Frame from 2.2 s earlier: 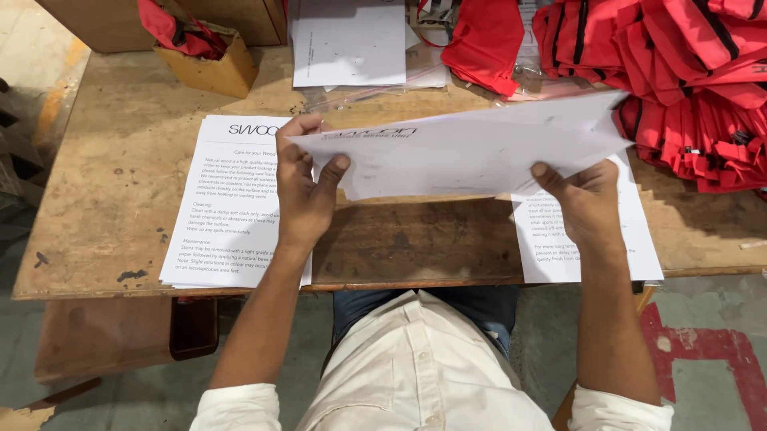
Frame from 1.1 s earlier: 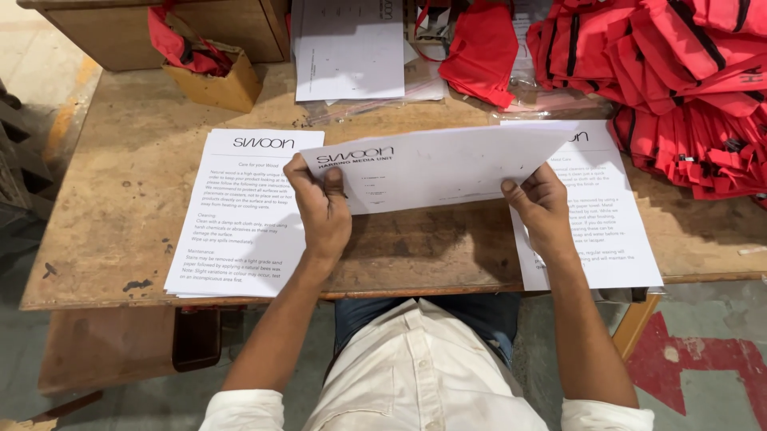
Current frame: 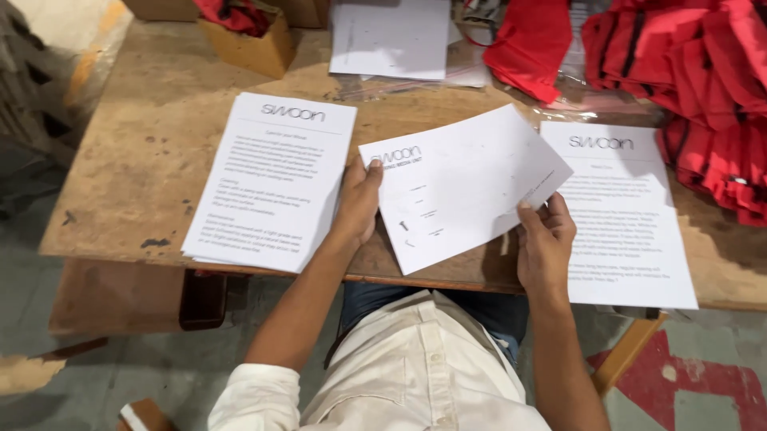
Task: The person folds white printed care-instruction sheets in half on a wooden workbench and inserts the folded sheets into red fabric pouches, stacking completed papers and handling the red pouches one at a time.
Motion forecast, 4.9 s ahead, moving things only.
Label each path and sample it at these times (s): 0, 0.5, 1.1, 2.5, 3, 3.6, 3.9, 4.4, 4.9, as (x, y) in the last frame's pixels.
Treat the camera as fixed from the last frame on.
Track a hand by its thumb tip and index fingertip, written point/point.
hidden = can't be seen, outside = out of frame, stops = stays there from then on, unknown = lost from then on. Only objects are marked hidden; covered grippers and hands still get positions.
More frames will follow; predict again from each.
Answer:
set of white printed sheets: (463, 186) (420, 193) (417, 195) (433, 211) (462, 164) (432, 176) stops
left hand: (379, 163)/(386, 157) (370, 165)/(382, 164) (371, 166)/(382, 158) (392, 178)/(411, 150) (470, 236)/(481, 194) (431, 248)/(427, 234) (432, 246)/(419, 225) (435, 244)/(434, 224) (452, 217)/(452, 203)
right hand: (522, 206)/(534, 182) (462, 256)/(426, 228) (448, 259)/(420, 236) (470, 292)/(481, 265) (489, 195)/(478, 193) (470, 221)/(447, 187) (467, 225)/(440, 195) (467, 226)/(441, 194) (479, 215)/(478, 184)

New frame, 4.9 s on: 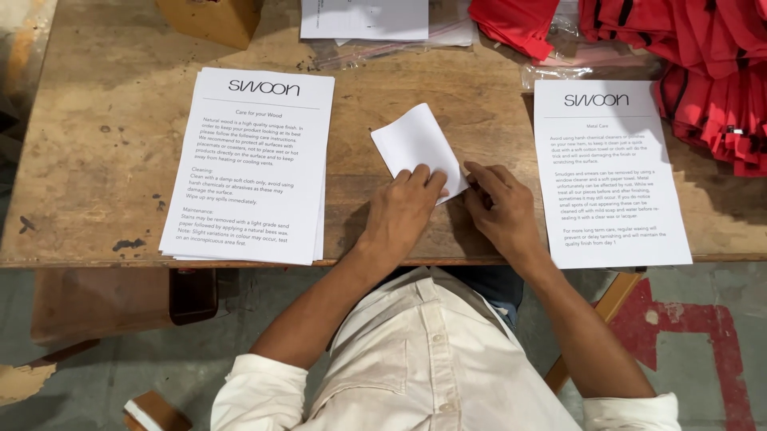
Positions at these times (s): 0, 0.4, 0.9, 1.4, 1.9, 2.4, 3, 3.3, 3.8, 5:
set of white printed sheets: (418, 152) (418, 149) (417, 150) (414, 150) (420, 158) (443, 183) (476, 207) (490, 226) (467, 222) (444, 199)
red HARDWARE pouch: (515, 22) (515, 22) (515, 22) (515, 22) (515, 22) (515, 22) (515, 22) (515, 22) (515, 22) outside
left hand: (442, 195)/(441, 180) (437, 187)/(462, 148) (429, 187)/(466, 155) (437, 181)/(457, 150) (394, 130)/(392, 98) (426, 137)/(438, 138) (448, 185)/(466, 180) (459, 197)/(479, 194) (431, 198)/(440, 191) (423, 182)/(417, 177)
right hand: (470, 191)/(468, 159) (489, 183)/(480, 168) (476, 196)/(471, 176) (465, 190)/(467, 173) (444, 176)/(470, 170) (469, 170)/(484, 176) (488, 196)/(486, 179) (498, 206)/(507, 199) (514, 175)/(508, 170) (511, 9)/(521, 8)

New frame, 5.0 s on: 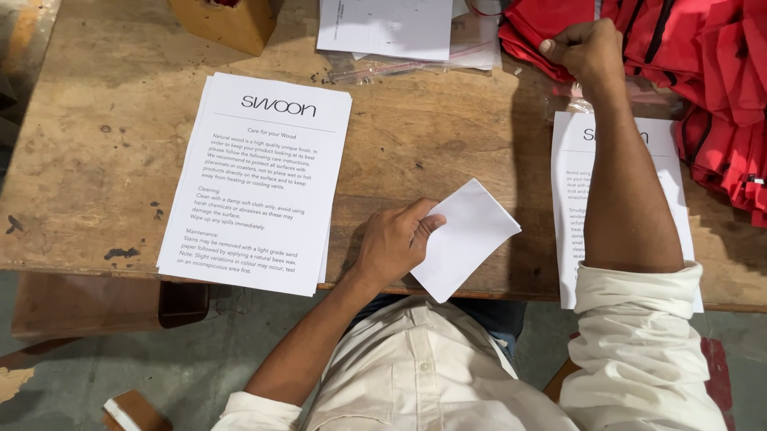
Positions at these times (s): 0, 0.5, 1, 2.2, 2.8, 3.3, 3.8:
set of white printed sheets: (465, 239) (463, 232) (416, 198) (507, 199) (507, 199) (525, 263) (494, 277)
red HARDWARE pouch: (545, 26) (581, 38) (474, 201) (475, 216) (453, 234) (431, 222) (441, 220)
left hand: (444, 219)/(437, 212) (438, 213)/(433, 210) (388, 194)/(390, 201) (479, 222)/(483, 211) (438, 272)/(441, 254) (448, 241)/(450, 220) (447, 233)/(452, 212)
right hand: (541, 45)/(551, 44) outside (452, 251)/(442, 231) (485, 232)/(472, 227) (485, 217)/(476, 218) (536, 298)/(584, 248) (505, 302)/(529, 257)

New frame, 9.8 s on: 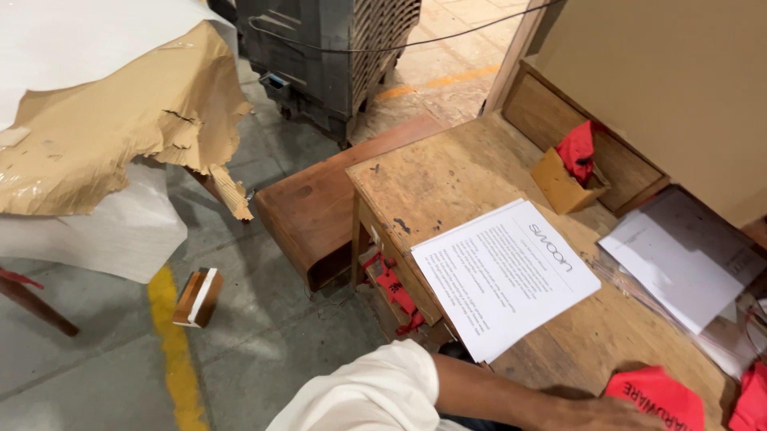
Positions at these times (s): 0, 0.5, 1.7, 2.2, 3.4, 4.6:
red HARDWARE pouch: (654, 401) (660, 420) (671, 424) (664, 430) outside outside

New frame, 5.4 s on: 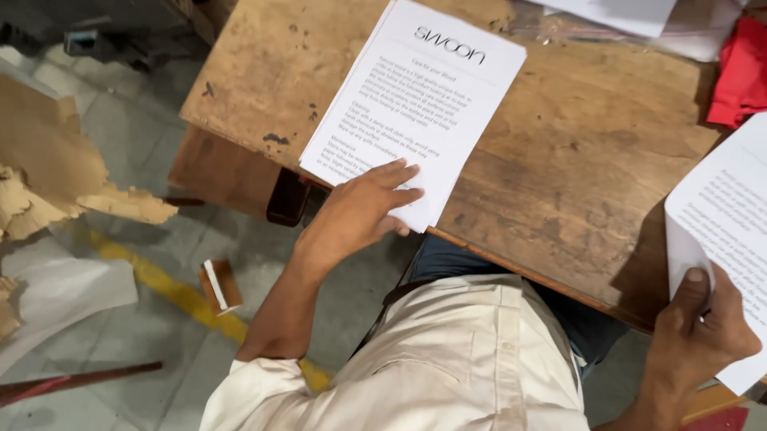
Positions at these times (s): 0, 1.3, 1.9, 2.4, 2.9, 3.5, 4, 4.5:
Metal Care sheet: (731, 239) (724, 240) (686, 247) (694, 256) (652, 302) (646, 300) hidden hidden
Care for your Wood sheet: (415, 114) (411, 104) (590, 183) (595, 197) (595, 191) (595, 185) (549, 235) hidden
white assembly instruction sheet: (617, 12) (617, 12) (617, 12) (617, 12) (617, 12) outside (675, 109) (702, 197)
left hand: (402, 237)/(419, 191) (403, 159)/(396, 151) (594, 269)/(645, 258) (562, 314)/(611, 293) (582, 309)/(602, 296) (581, 314)/(591, 300) (578, 310)/(632, 335) (584, 281)/(606, 270)
right hand: (700, 274)/(706, 267) (679, 289)/(676, 265) (527, 316)/(543, 309) outside (622, 33)/outside outside (647, 257)/(616, 226) (649, 333)/(684, 309)

